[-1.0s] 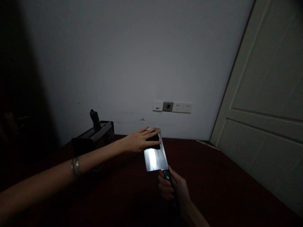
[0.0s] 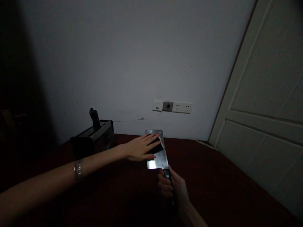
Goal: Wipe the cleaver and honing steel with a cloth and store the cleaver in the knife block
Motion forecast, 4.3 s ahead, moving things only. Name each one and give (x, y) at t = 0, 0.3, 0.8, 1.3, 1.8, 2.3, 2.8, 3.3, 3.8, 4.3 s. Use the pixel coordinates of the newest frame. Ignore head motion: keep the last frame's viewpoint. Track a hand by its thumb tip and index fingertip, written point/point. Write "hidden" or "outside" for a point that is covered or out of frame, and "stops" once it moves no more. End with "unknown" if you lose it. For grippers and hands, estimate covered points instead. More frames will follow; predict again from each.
steel cleaver with black handle: (159, 160) (159, 159) (162, 158) (161, 159) (161, 157) (157, 159) (159, 156) (161, 151) (162, 147) (155, 150)
black and white cloth: (155, 146) (154, 143) (156, 161) (160, 152) (165, 156) (159, 132) (141, 133) (144, 172) (138, 175) (138, 175)
left hand: (154, 159)/(162, 142) (154, 155)/(161, 139) (153, 183)/(167, 162) (158, 165)/(169, 153) (163, 169)/(175, 160) (158, 140)/(165, 133) (142, 131)/(145, 132) (151, 163)/(152, 163) (152, 156)/(157, 166) (152, 159)/(158, 171)
right hand: (168, 167)/(163, 175) (168, 166)/(164, 174) (169, 164)/(168, 176) (169, 164)/(164, 172) (169, 168)/(164, 174) (167, 167)/(162, 176) (168, 165)/(164, 171) (167, 158)/(163, 164) (160, 157)/(157, 158) (153, 161)/(151, 162)

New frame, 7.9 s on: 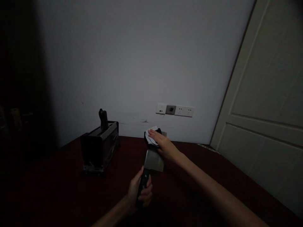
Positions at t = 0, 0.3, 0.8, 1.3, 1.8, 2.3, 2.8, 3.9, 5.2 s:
black and white cloth: (153, 137) (155, 134) (162, 137) (166, 142) (165, 149) (167, 146) (168, 143) (162, 140) (163, 142)
right hand: (159, 147)/(147, 137) (160, 144)/(149, 133) (166, 146)/(155, 133) (171, 152)/(160, 139) (170, 161)/(159, 149) (171, 156)/(161, 145) (173, 153)/(163, 141) (167, 150)/(156, 139) (167, 151)/(157, 138)

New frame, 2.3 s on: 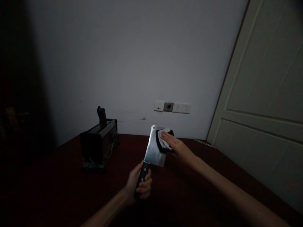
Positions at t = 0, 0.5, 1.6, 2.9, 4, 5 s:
black and white cloth: (164, 140) (166, 137) (160, 135) (161, 137) (164, 144) (159, 140)
right hand: (169, 150)/(159, 140) (170, 147)/(161, 136) (164, 144)/(154, 134) (165, 146)/(154, 134) (171, 152)/(160, 140) (164, 147)/(154, 136)

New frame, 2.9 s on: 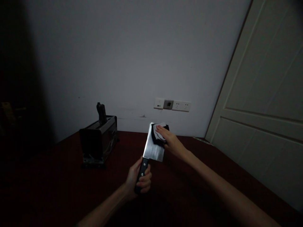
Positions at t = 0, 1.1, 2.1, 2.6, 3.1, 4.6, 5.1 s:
steel cleaver with black handle: (152, 151) (152, 151) (150, 151) (149, 144) (148, 148) (152, 150) (154, 150)
black and white cloth: (160, 134) (163, 140) (158, 137) (154, 156) (154, 141) (151, 142) (173, 131)
left hand: (144, 157)/(146, 173) (144, 158)/(146, 175) (143, 157)/(145, 173) (141, 156)/(143, 172) (142, 155)/(143, 170) (144, 157)/(147, 174) (145, 157)/(154, 168)
right hand: (164, 142)/(154, 130) (170, 148)/(159, 137) (163, 144)/(153, 133) (164, 165)/(149, 152) (156, 152)/(149, 138) (149, 151)/(146, 146) (173, 125)/(174, 124)

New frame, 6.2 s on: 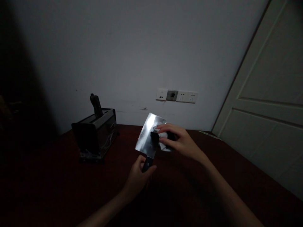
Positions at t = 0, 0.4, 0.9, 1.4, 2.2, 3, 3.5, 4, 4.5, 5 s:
steel cleaver with black handle: (148, 143) (145, 141) (146, 141) (146, 141) (146, 144) (150, 144) (158, 139) (163, 120) (142, 126) (66, 80)
black and white cloth: (162, 139) (152, 144) (154, 143) (161, 135) (171, 175) (171, 176) stops
left hand: (155, 165)/(148, 166) (151, 162)/(147, 167) (151, 162)/(147, 165) (149, 159)/(146, 163) (150, 155)/(148, 159) (154, 146)/(156, 152) (152, 136)/(161, 139) (157, 110)/(157, 104) (153, 93)/(157, 90) (58, 22)/(73, 35)
right hand: (161, 140)/(158, 133) (153, 152)/(149, 151) (153, 153)/(151, 149) (161, 139)/(160, 137) (169, 172)/(167, 160) (153, 176)/(150, 161) (159, 151)/(155, 138) (170, 97)/(168, 98) (145, 68)/(146, 78) (122, 122)/(121, 126)

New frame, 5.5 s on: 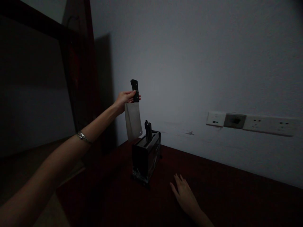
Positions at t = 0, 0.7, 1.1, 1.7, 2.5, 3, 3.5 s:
steel cleaver with black handle: (134, 112) (138, 116) (139, 117) (140, 118) (140, 119) (140, 125) (143, 128)
left hand: (136, 91)/(139, 94) (140, 98)/(142, 101) (142, 100)/(143, 102) (143, 102)/(144, 104) (143, 104)/(144, 105) (143, 112)/(144, 113) (145, 123)/(145, 123)

